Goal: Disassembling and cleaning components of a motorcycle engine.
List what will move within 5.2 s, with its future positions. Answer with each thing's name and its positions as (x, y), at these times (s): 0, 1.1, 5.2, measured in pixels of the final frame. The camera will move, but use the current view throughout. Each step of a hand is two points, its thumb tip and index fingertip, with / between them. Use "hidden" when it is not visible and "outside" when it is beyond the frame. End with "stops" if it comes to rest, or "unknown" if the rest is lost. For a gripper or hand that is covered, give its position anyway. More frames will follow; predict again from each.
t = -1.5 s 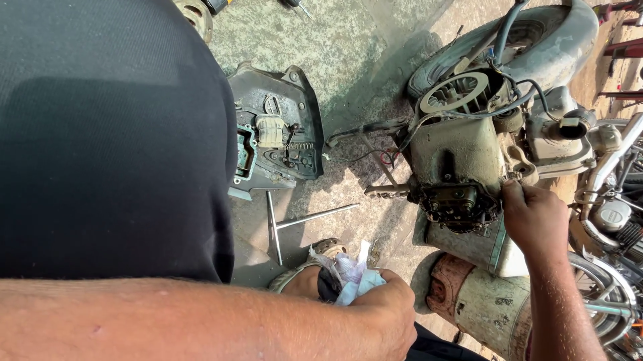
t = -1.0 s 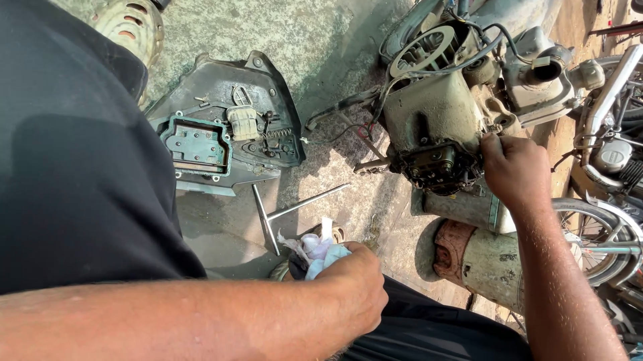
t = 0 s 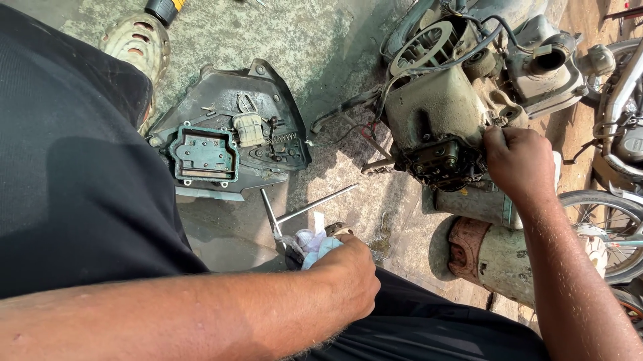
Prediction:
right hand: (489, 126)/(493, 158) (392, 206)/(389, 208) (382, 223)/(394, 208)

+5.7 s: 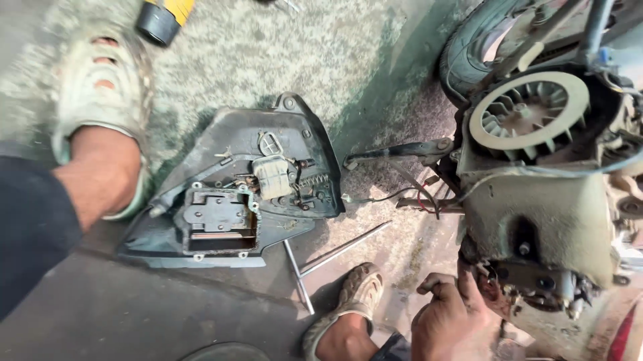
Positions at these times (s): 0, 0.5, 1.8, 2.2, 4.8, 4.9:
crumpled white and light blue rag: hidden hidden (298, 356) outside hidden hidden
right hand: (450, 279)/(452, 264) (440, 271)/(447, 257) (458, 273)/(449, 272) (460, 278)/(455, 269) stops

